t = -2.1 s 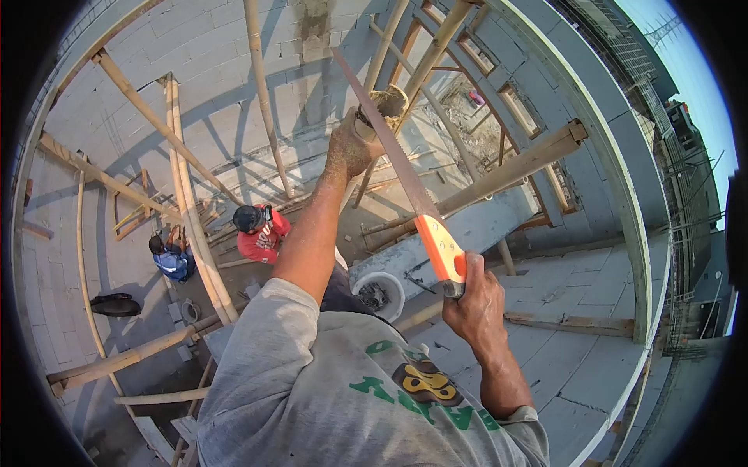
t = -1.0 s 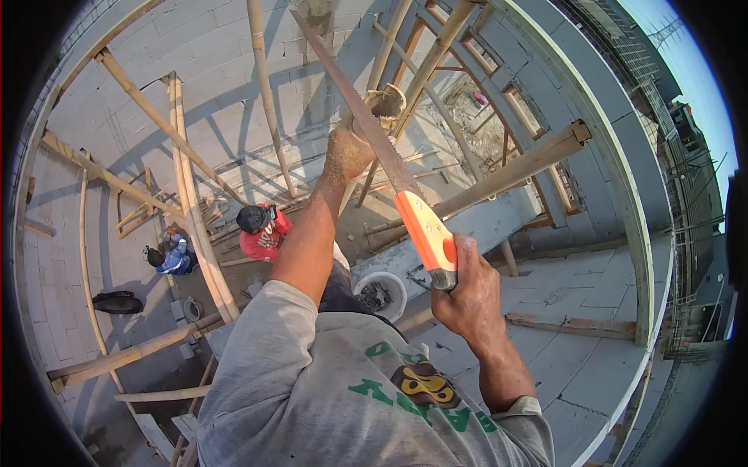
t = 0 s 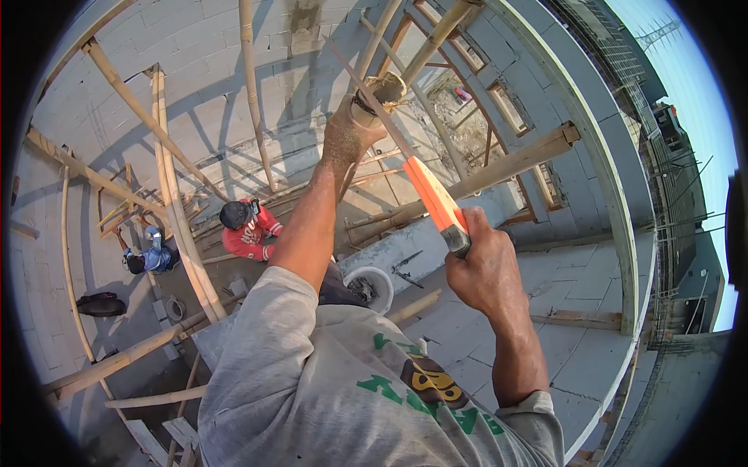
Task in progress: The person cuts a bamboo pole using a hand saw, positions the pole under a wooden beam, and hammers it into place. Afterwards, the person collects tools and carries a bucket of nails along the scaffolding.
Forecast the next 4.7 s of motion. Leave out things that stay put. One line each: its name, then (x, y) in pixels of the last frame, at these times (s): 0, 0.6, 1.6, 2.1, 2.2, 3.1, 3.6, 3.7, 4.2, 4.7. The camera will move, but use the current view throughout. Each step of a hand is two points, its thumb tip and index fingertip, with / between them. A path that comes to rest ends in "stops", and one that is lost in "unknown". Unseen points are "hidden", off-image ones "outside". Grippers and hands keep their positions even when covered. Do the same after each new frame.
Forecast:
hand saw with orange handle: (406, 149) (422, 176) (416, 169) (391, 133) (380, 123) (399, 134) (440, 181) (439, 181) (450, 193) (377, 116)
bamboo pole with frayed end: (373, 103) (392, 120) (386, 117) (384, 122) (374, 114) (389, 106) (395, 108) (396, 107) (397, 114) (388, 114)
left hand: (394, 130)/(368, 102) (403, 145)/(381, 117) (400, 139)/(372, 113) (404, 141)/(375, 116) (397, 137)/(367, 109) (405, 127)/(377, 102) (407, 131)/(384, 104) (409, 130)/(384, 99) (406, 143)/(386, 116) (397, 141)/(377, 119)
right hand: (458, 255)/(465, 219) (461, 283)/(471, 250) (454, 269)/(461, 234) (435, 230)/(447, 201) (424, 218)/(436, 188) (446, 236)/(456, 202) (474, 290)/(484, 260) (475, 289)/(486, 260) (481, 304)/(491, 274) (421, 200)/(434, 179)

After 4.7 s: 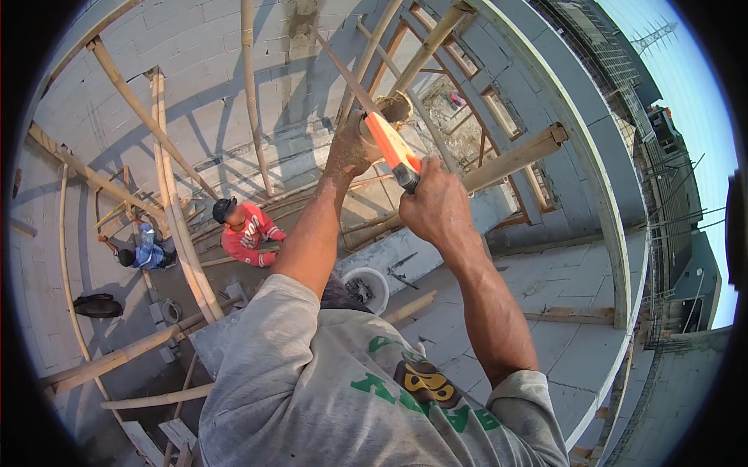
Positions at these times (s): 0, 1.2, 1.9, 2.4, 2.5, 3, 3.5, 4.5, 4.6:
hand saw with orange handle: (374, 117) (396, 218) (474, 216) (406, 285) (394, 289) (359, 252) (292, 240) (107, 309) (109, 319)
bamboo pole with frayed end: (383, 117) (394, 123) (392, 125) (305, 137) (281, 131) (179, 174) (134, 266) (100, 347) (101, 353)
left hand: (392, 142)/(374, 122) (402, 147)/(380, 119) (403, 148)/(384, 122) (331, 151)/(316, 125) (311, 143)/(292, 119) (188, 141)/(162, 138) (112, 238)/(98, 257) (100, 328)/(99, 332) (102, 333)/(99, 339)
right hand: (414, 193)/(427, 174) (452, 329)/(467, 295) (456, 288)/(467, 272) (403, 339)/(410, 336) (396, 339)/(403, 337) (370, 300)/(378, 295) (332, 276)/(336, 266) (146, 343)/(132, 317) (146, 345)/(132, 321)

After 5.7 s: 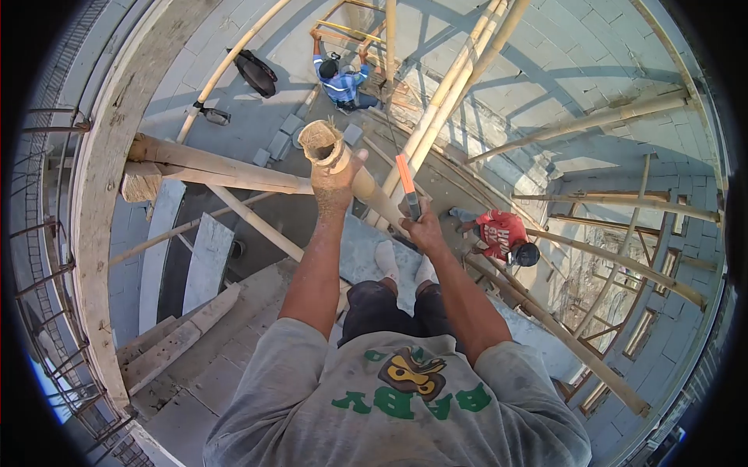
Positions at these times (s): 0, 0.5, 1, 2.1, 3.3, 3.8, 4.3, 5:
hand saw with orange handle: (401, 160) (449, 240) (373, 150) (159, 184) (184, 143) (183, 163) (182, 182) (181, 188)
bamboo pole with frayed end: (354, 177) (313, 178) (317, 190) (328, 182) (396, 168) (410, 155) (412, 153) (419, 174)
left hand: (365, 154)/(341, 141) (311, 151)/(291, 145) (329, 183)/(307, 181) (320, 139)/(293, 159) (370, 100)/(343, 134) (374, 86)/(344, 129) (368, 96)/(351, 132) (395, 141)/(381, 156)
right hand: (399, 221)/(408, 205) (459, 276)/(463, 279) (407, 189)/(415, 195) (189, 163)/(171, 147) (177, 169)/(168, 152) (184, 174)/(177, 169) (174, 173)/(170, 169) (171, 167)/(167, 169)

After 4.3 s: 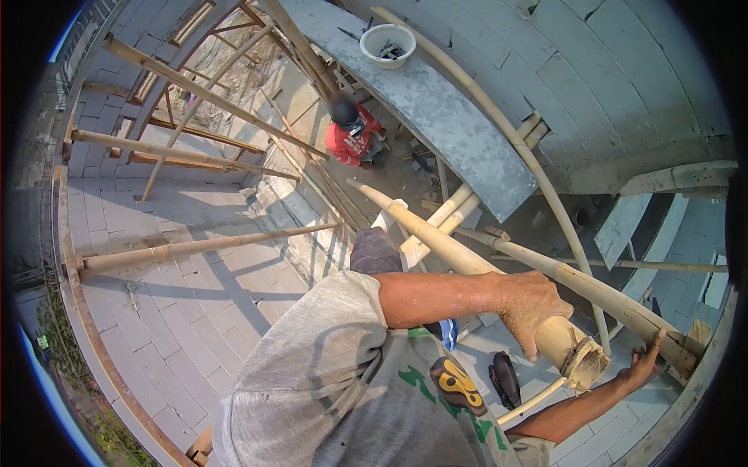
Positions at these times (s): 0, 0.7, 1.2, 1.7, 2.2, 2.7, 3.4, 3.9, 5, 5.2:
hand saw with orange handle: (654, 321) (662, 318) (671, 321) (661, 317) (573, 402) (524, 388) (524, 282) (537, 261) (512, 298) (509, 301)
bamboo pole with frayed end: (491, 280) (436, 240) (483, 246) (490, 246) (507, 271) (517, 253) (524, 249) stops
left hand: (524, 356)/(548, 322) (452, 283)/(468, 271) (497, 277)/(507, 265) (504, 275)/(513, 266) (499, 279)/(511, 269) (507, 261)/(519, 248) (516, 262)/(528, 244) stops
right hand: (660, 332)/(655, 336) (665, 340)/(663, 338) (661, 362)/(655, 358) (668, 344)/(663, 339) (543, 395)/(540, 387) (500, 360)/(495, 357) (498, 308)/(514, 307) (512, 295)/(530, 288) (480, 333)/(494, 331) (478, 335)/(492, 333)

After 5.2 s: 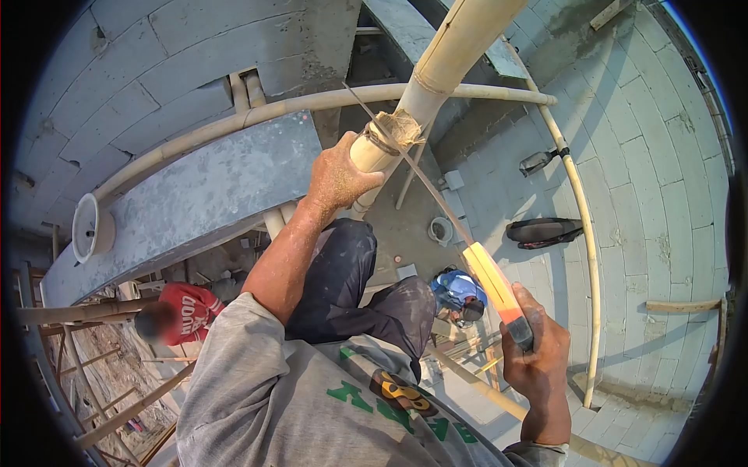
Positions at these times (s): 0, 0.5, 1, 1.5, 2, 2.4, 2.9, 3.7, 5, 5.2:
hand saw with orange handle: (456, 222) (363, 104) (400, 102) (454, 208) (374, 115) (424, 158) (461, 211) (455, 202) (454, 214) (434, 183)
right hand: (506, 325)/(517, 291) (424, 174)/(422, 138) (463, 197)/(461, 151) (509, 313)/(513, 276) (433, 197)/(426, 146) (477, 252)/(481, 203) (517, 316)/(522, 277) (505, 302)/(510, 262) (505, 321)/(511, 281) (487, 281)/(487, 234)

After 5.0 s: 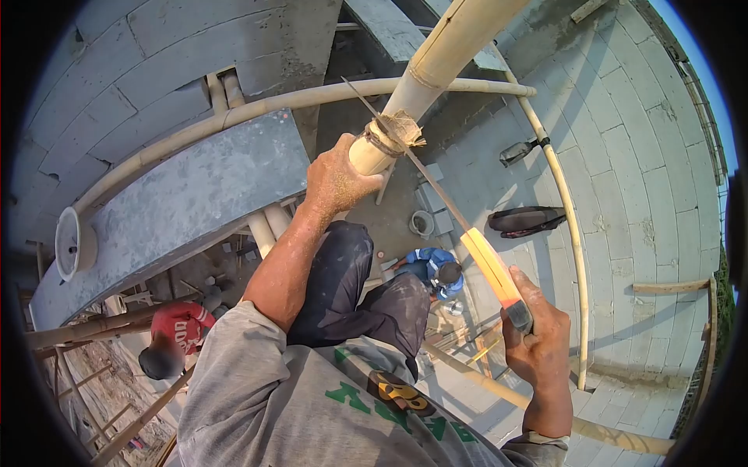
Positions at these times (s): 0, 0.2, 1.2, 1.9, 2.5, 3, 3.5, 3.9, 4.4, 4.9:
hand saw with orange handle: (453, 210) (432, 179) (429, 173) (446, 200) (389, 100) (450, 200) (375, 97) (449, 196) (387, 109) (461, 209)
right hand: (509, 313)/(514, 273) (490, 275)/(488, 229) (488, 264)/(488, 218) (504, 297)/(508, 258) (459, 182)/(452, 144) (509, 295)/(514, 258) (441, 170)/(434, 138) (504, 295)/(509, 256) (454, 185)/(450, 148) (518, 313)/(520, 272)

